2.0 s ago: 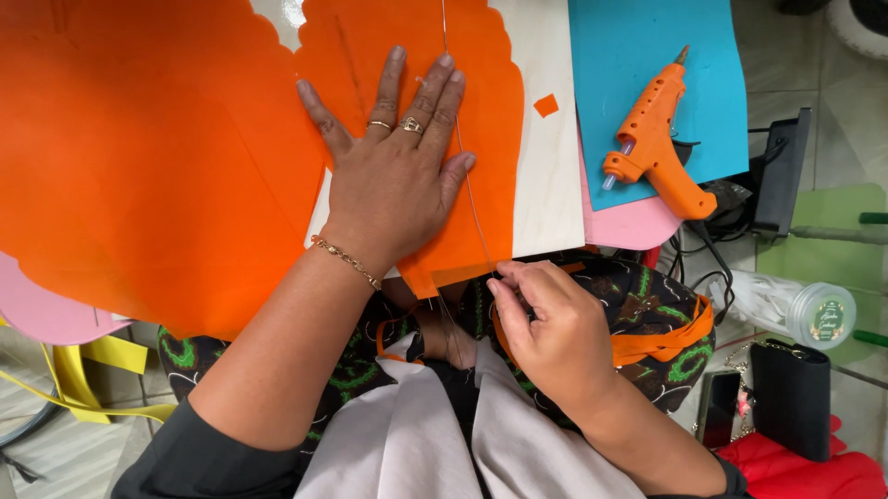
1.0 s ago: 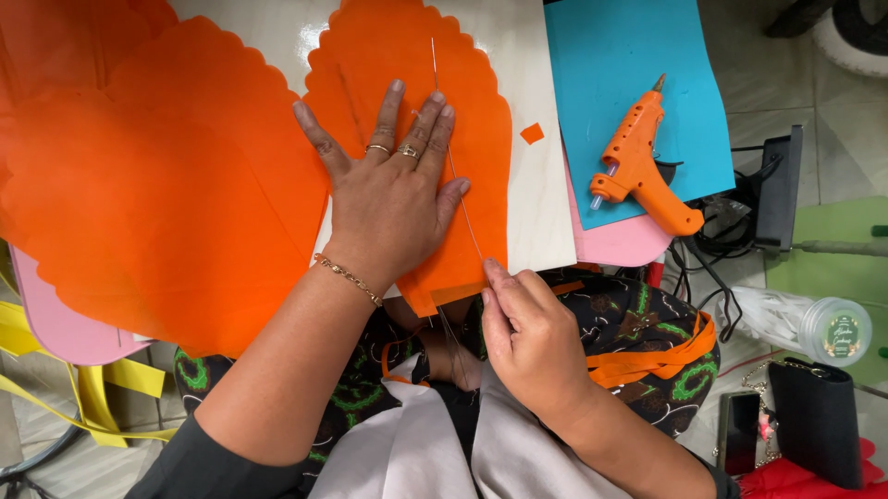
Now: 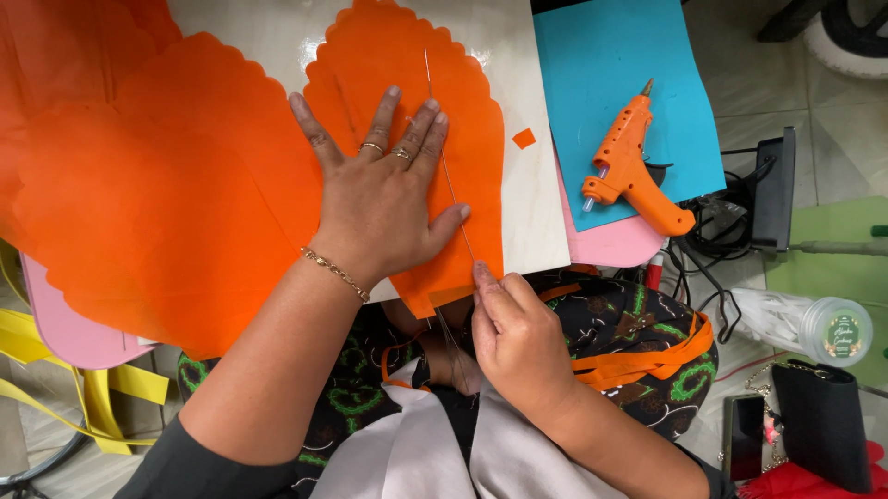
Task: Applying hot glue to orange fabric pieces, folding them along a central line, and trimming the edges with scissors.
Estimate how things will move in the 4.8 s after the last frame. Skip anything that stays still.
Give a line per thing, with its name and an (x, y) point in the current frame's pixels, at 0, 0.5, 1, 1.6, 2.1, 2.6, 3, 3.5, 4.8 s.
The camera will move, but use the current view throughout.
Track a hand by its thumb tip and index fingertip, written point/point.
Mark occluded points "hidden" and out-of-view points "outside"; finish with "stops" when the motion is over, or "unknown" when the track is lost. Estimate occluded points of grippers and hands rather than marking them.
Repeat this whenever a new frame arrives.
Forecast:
left hand: (472, 203)/(442, 115) (464, 203)/(444, 116) (457, 197)/(442, 118) (459, 200)/(441, 118) (461, 202)/(441, 118) (457, 202)/(437, 118) (450, 203)/(430, 120) (448, 201)/(428, 115) (443, 211)/(434, 131)
right hand: (482, 295)/(476, 264) (476, 299)/(473, 266) (469, 300)/(468, 268) (468, 301)/(464, 270) (470, 304)/(465, 272) (513, 260)/(512, 229) (439, 61)/(439, 54) (461, 252)/(474, 254) (474, 296)/(473, 291)

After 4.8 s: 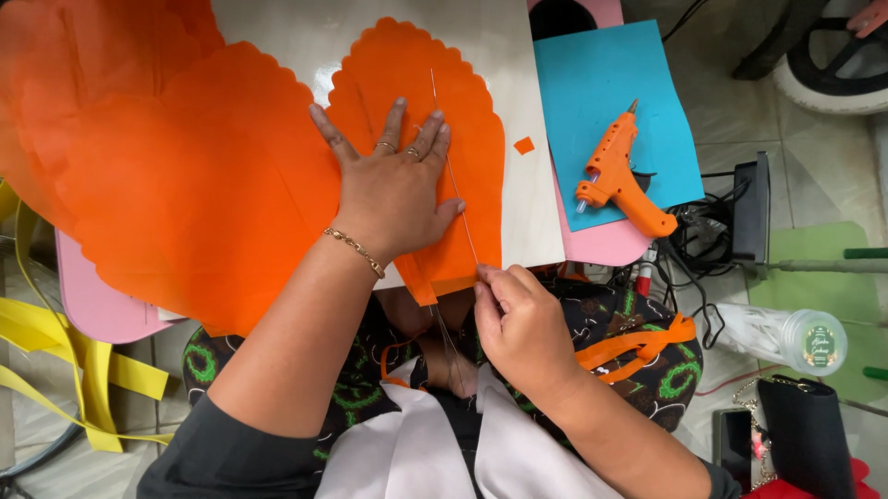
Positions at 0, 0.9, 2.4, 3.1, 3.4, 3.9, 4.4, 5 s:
right hand: (480, 283)/(479, 279) (480, 290)/(476, 276) (501, 305)/(486, 294) (483, 296)/(481, 282) (482, 296)/(474, 277) (480, 298)/(470, 276) (479, 300)/(471, 275) (474, 321)/(477, 272)

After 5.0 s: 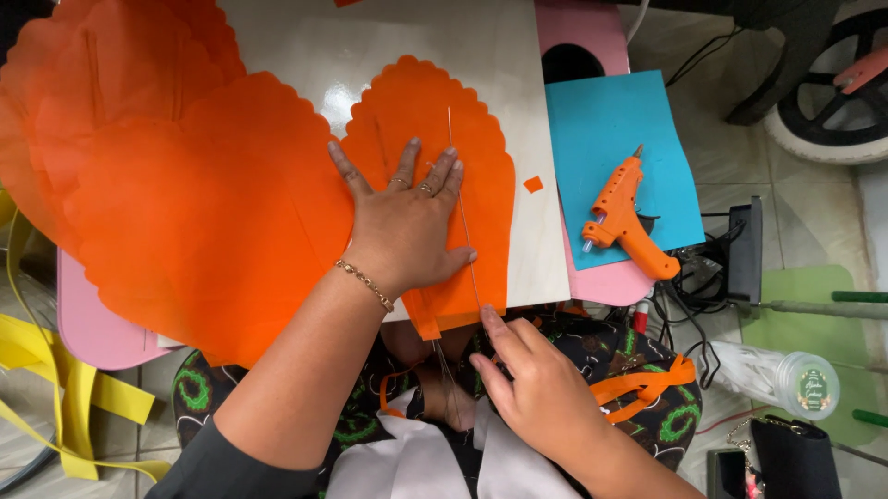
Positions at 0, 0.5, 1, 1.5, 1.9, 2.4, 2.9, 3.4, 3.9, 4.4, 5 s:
thin silver wire: (466, 233) (468, 221) (468, 221) (468, 221) (468, 221) (459, 216) (438, 217) (559, 366) outside outside (430, 482)
orange hot glue gun: (622, 218) (622, 218) (621, 211) (759, 194) (760, 177) (640, 209) (620, 211) stops
left hand: (474, 248)/(458, 165) (478, 249)/(462, 162) (474, 250)/(469, 151) (469, 233)/(472, 205) (453, 239)/(439, 228) (447, 168)/(428, 166) (439, 161)/(431, 162) (574, 378)/(578, 354) outside outside (380, 307)/(391, 307)
right hand: (480, 358)/(484, 307) (626, 270)/(654, 222) (623, 250)/(649, 209) (737, 259)/(786, 198) (765, 225)/(752, 149) (647, 243)/(678, 201) (627, 267)/(664, 211) (573, 407)/(545, 402) outside outside outside

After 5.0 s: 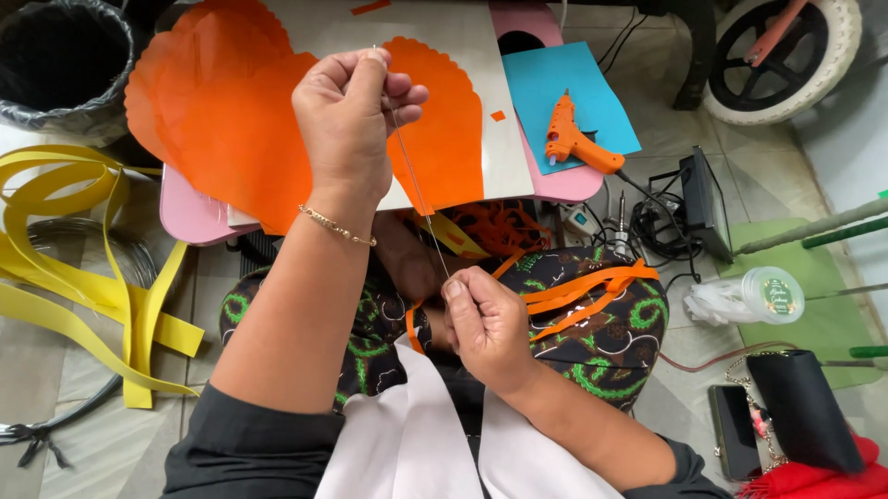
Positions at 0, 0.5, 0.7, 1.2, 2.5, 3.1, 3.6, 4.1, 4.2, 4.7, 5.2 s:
thin silver wire: (413, 180) (446, 160) (482, 149) (443, 133) (443, 129) (444, 131) stops
left hand: (380, 55)/(386, 64) (418, 57)/(422, 58) (390, 55)/(402, 33) (401, 135)/(410, 107) (405, 141)/(429, 94) (409, 138)/(432, 94) (411, 134)/(433, 92) stops
right hand: (455, 284)/(448, 307) (476, 230)/(471, 251) (491, 196)/(484, 216) (470, 171)/(471, 191) (461, 173)/(474, 192) (462, 174)/(473, 196) (463, 179)/(472, 200) (463, 177)/(471, 200) (462, 177)/(470, 200) (469, 180)/(462, 200) (468, 182)/(461, 202)

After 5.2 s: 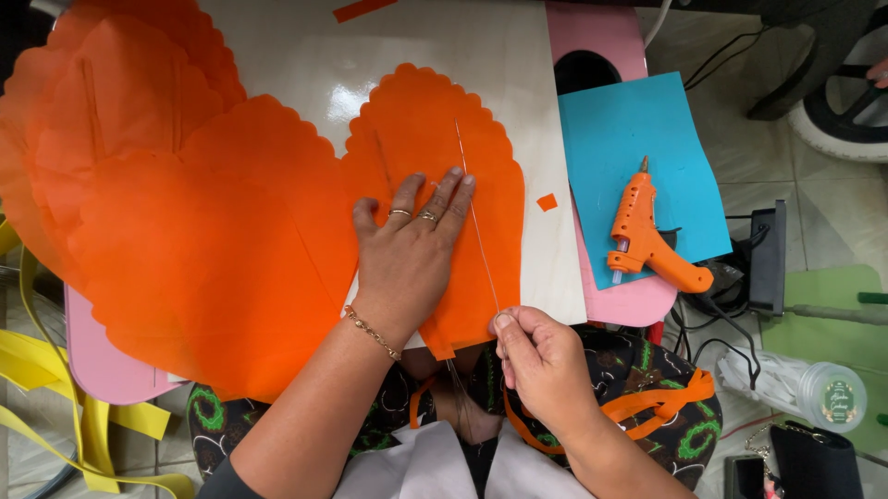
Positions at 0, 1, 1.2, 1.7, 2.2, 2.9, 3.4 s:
left hand: (431, 229)/(464, 178) (485, 240)/(467, 179) (489, 245)/(467, 178) (491, 247)/(466, 178) (490, 247)/(468, 177) (497, 267)/(468, 182) (502, 292)/(470, 184)
right hand: (504, 318)/(493, 344) (505, 317)/(492, 340) (505, 315)/(491, 341) (500, 330)/(493, 336) (508, 351)/(502, 338) (505, 357)/(499, 340) (611, 325)/(623, 283)

